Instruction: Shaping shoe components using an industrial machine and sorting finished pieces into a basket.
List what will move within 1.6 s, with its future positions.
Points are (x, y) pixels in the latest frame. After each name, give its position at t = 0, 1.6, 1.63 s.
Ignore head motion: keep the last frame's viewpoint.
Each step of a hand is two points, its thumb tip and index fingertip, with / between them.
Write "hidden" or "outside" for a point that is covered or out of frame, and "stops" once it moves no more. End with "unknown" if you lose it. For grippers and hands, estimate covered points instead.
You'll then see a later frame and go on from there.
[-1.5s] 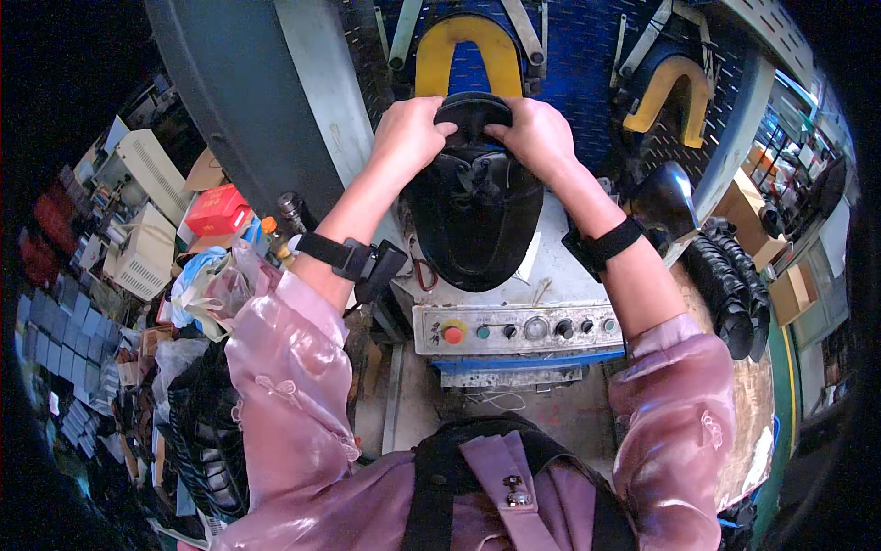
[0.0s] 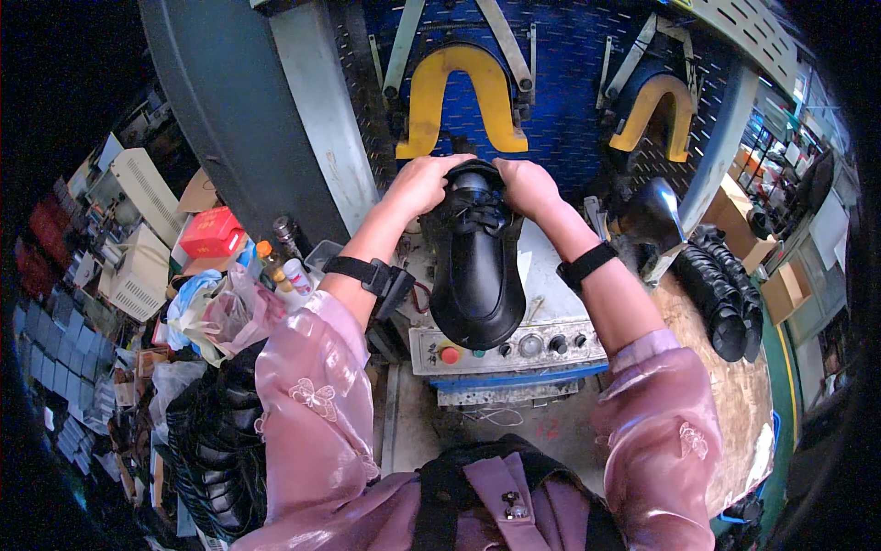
black leather shoe upper: (476, 251) (480, 232) (482, 232)
left hand: (445, 182)/(474, 158) (467, 232)/(476, 201) (467, 235)/(478, 205)
right hand: (505, 185)/(498, 172) (488, 239)/(482, 226) (494, 237)/(486, 222)

